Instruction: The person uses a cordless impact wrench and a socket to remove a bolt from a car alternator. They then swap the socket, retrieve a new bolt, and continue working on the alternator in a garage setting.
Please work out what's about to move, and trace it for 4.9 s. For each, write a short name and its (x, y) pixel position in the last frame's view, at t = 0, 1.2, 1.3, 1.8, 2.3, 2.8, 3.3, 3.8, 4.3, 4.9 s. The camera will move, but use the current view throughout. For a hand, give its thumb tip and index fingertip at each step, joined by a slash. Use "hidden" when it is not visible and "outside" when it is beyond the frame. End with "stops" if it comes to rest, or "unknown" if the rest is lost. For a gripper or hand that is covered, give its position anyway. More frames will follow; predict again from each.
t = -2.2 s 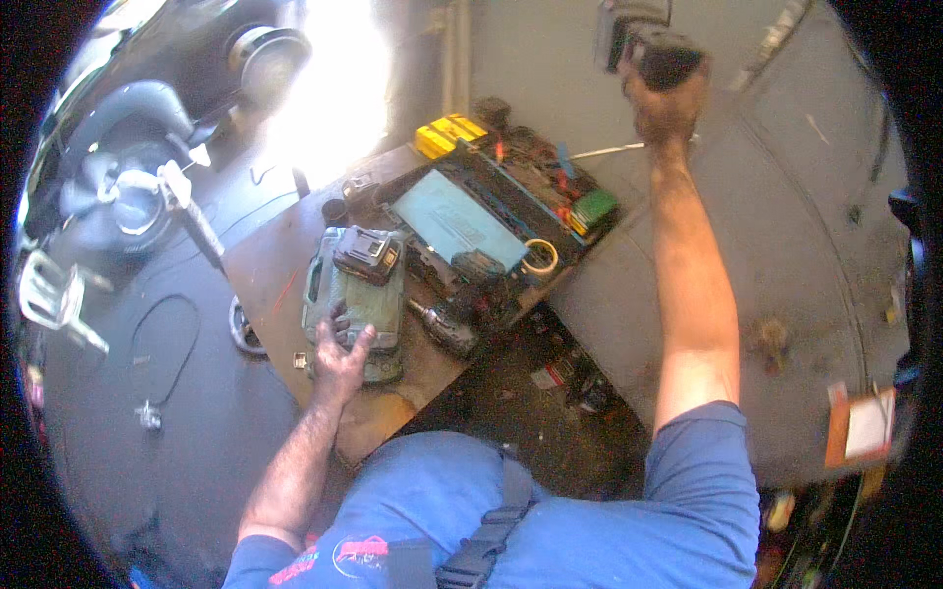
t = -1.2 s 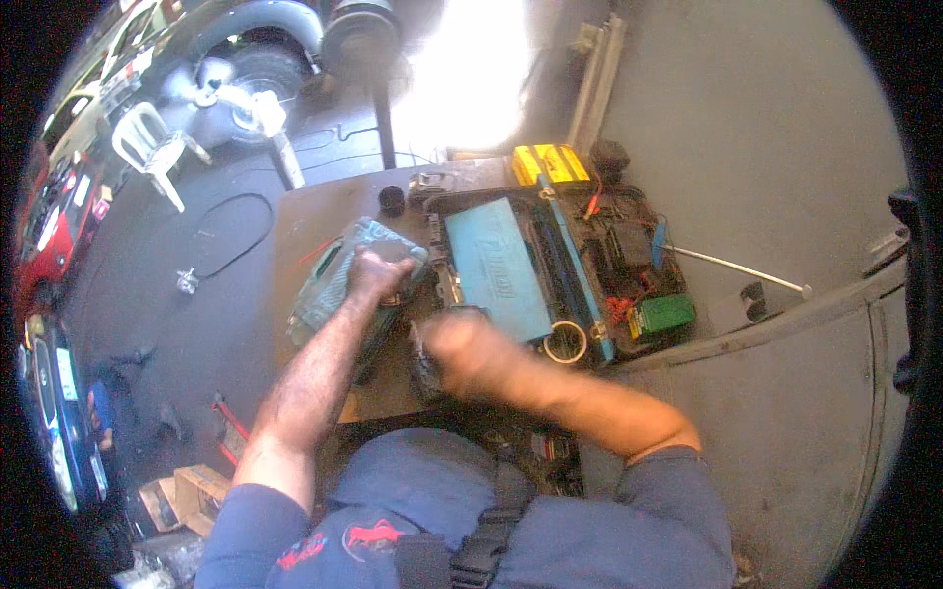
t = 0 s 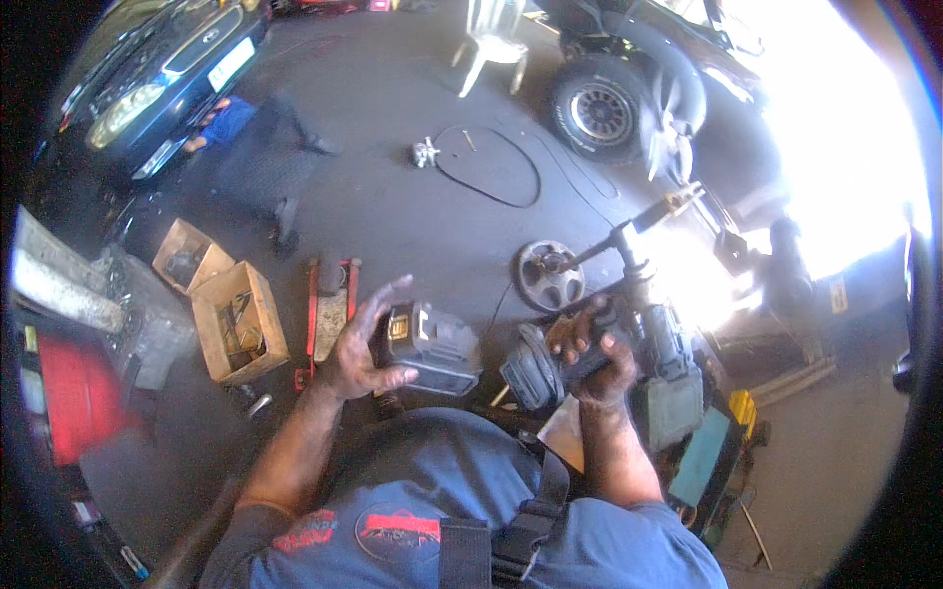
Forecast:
cordless impact wrench: (619, 336) (556, 7) outside outside (517, 41) (477, 112) (463, 115) (461, 119) hidden hidden
black battery pack: (432, 349) (491, 44) (485, 35) (487, 17) (472, 79) (464, 118) (451, 123) (450, 126) hidden hidden
hex-head metal bolt: hidden hidden hidden hidden hidden (454, 125) (452, 161) (445, 132) (432, 82) (332, 102)
left hand: (413, 379)/(402, 285) (484, 47)/(492, 32) (478, 32)/(489, 27) (480, 13)/(493, 15) (494, 37)/(505, 41) (463, 108)/(470, 110) (454, 157)/(446, 159) (488, 146)/(482, 152) (438, 88)/(431, 97) (382, 195)/(388, 201)
right hand: (611, 342)/(592, 308) (545, 21)/(533, 20) (534, 11)/(526, 13) outside/(516, 3) (510, 52)/(506, 46) (486, 120)/(481, 116) (470, 122)/(470, 116) (512, 122)/(506, 122) (432, 81)/(431, 87) (338, 106)/(334, 111)

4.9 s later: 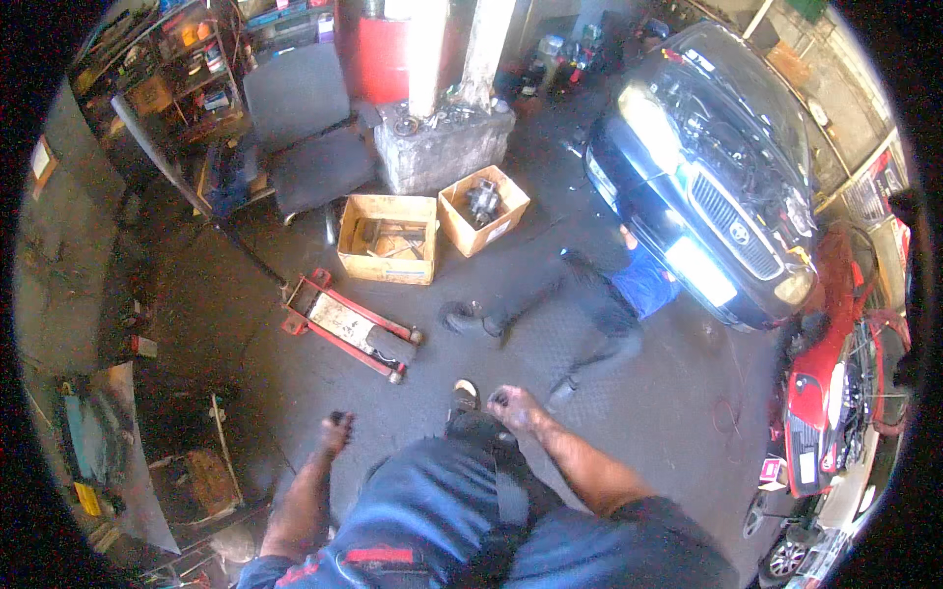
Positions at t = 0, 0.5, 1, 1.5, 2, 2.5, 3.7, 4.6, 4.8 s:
hex-head metal bolt: (495, 401) hidden hidden hidden hidden hidden (475, 179) stops
left hand: (350, 417)/(350, 422) (310, 438)/(315, 449) (281, 380)/(289, 393) (285, 383)/(291, 391) (288, 378)/(293, 383) (295, 344)/(298, 345) (443, 129)/(432, 122) (444, 121)/(439, 121) (442, 119)/(437, 120)
right hand: (489, 407)/(491, 401) (497, 428)/(496, 425) (461, 437)/(464, 433) (463, 443)/(468, 438) (492, 464)/(497, 452) (501, 325)/(505, 321) (475, 190)/(471, 195) stops

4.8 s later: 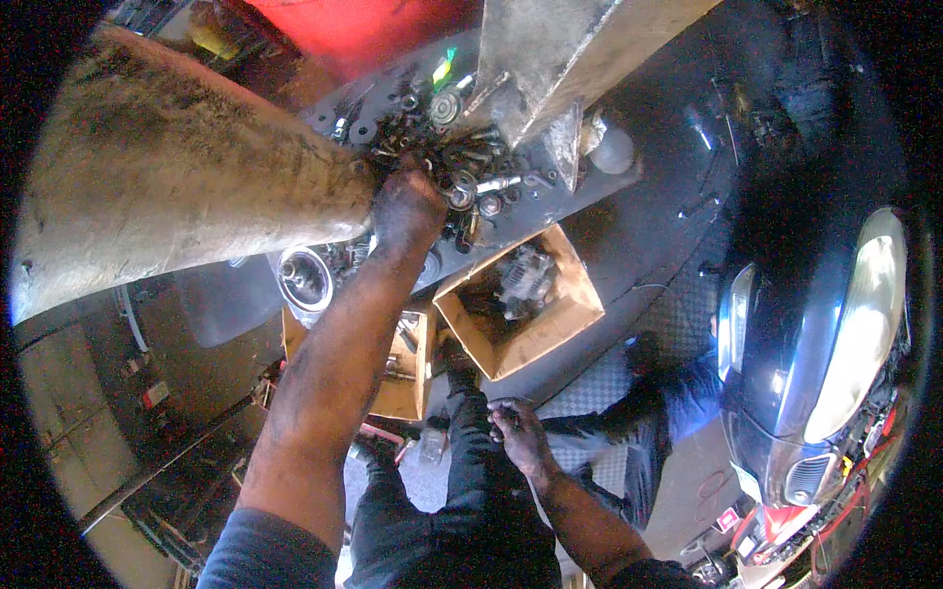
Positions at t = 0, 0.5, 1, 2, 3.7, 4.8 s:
hex-head metal bolt: (495, 418) (510, 392) (500, 286) (447, 382) (401, 427) (417, 455)
metal nut: hidden hidden (448, 283) (420, 386) (393, 419) (399, 459)
left hand: (424, 175)/(415, 167) (416, 220)/(406, 206) (440, 273)/(448, 269) (430, 402)/(421, 371) (383, 432)/(395, 415) (400, 476)/(396, 453)
right hand: (495, 415)/(490, 412) (512, 383)/(508, 381) (493, 296)/(496, 280) (457, 390)/(459, 363) (408, 421)/(427, 431) (434, 427)/(440, 462)

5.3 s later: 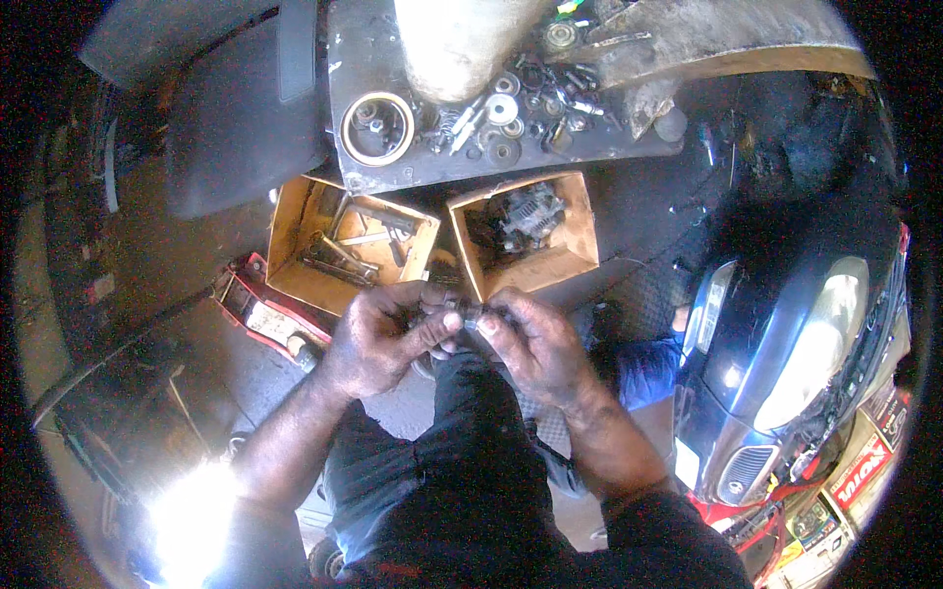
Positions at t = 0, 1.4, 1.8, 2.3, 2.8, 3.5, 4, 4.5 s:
hex-head metal bolt: (471, 317) outside hidden hidden hidden outside outside outside
metal nut: (455, 317) outside hidden hidden hidden outside outside hidden
left hand: (457, 325)/(458, 307) outside unknown
right hand: (484, 317)/(487, 321) outside unknown

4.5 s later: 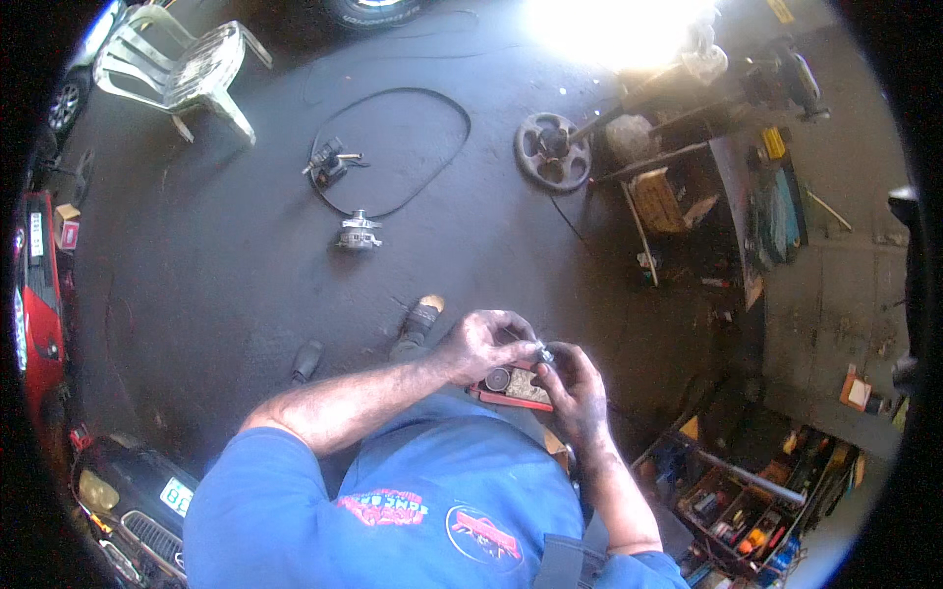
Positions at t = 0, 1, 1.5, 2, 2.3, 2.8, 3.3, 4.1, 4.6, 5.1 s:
cordless impact wrench: (329, 163) (329, 163) (329, 163) (329, 163) (329, 163) (329, 163) (329, 163) (329, 163) (324, 148) (340, 99)
black battery pack: hidden hidden hidden hidden hidden hidden hidden hidden (325, 157) (344, 117)
hex-head metal bolt: (545, 355) (691, 112) (656, 53) (595, 23) (626, 108) (652, 178) (484, 130) (387, 158) (357, 170) (354, 169)
metal nut: hidden hidden hidden (581, 22) (617, 101) hidden hidden hidden hidden hidden
left hand: (532, 348)/(532, 343) (683, 146)/(693, 105) (652, 82)/(659, 37) (582, 23)/(582, 2) (609, 105)/(606, 110) (642, 172)/(635, 183) (435, 191)/(431, 195) (375, 158)/(382, 157) (359, 169)/(349, 172) (347, 160)/(338, 169)
right hand: (541, 370)/(546, 352) (678, 133)/(667, 121) (646, 63)/(641, 47) (599, 48)/(594, 35) (632, 113)/(632, 110) (652, 185)/(648, 178) (485, 131)/(488, 133) (373, 119)/(368, 117) (332, 146)/(318, 140) (353, 98)/(337, 92)

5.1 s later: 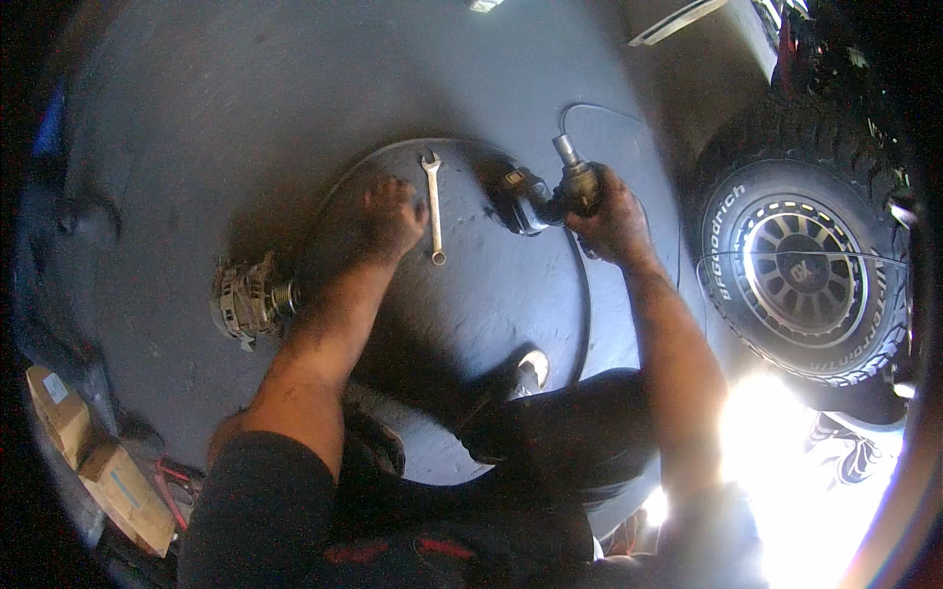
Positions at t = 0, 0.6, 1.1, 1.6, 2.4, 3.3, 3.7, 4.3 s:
cordless impact wrench: (572, 188) (563, 205) (563, 205) (563, 205) (563, 205) (544, 156) (715, 192) (751, 208)
black battery pack: (519, 200) (519, 202) (519, 202) (519, 202) (519, 202) (515, 222) (523, 274) (559, 259)
silver combination wrench: (435, 206) (435, 206) (423, 153) (382, 167) (479, 138) (473, 8) outside outside
hex-head metal bolt: (403, 232) (410, 218) (418, 215) (425, 213) (501, 138) (524, 12) outside (536, 9)
left hand: (425, 208)/(404, 191) (406, 196)/(398, 186) (427, 187)/(429, 164) (393, 168)/(393, 154) (489, 130)/(498, 138) outside outside outside
right hand: (573, 218)/(589, 173) (469, 235)/(472, 207) (415, 190)/(432, 188) (423, 225)/(437, 212) (509, 141)/(519, 128) (520, 179)/(528, 153) (621, 192)/(623, 162) (638, 231)/(636, 184)

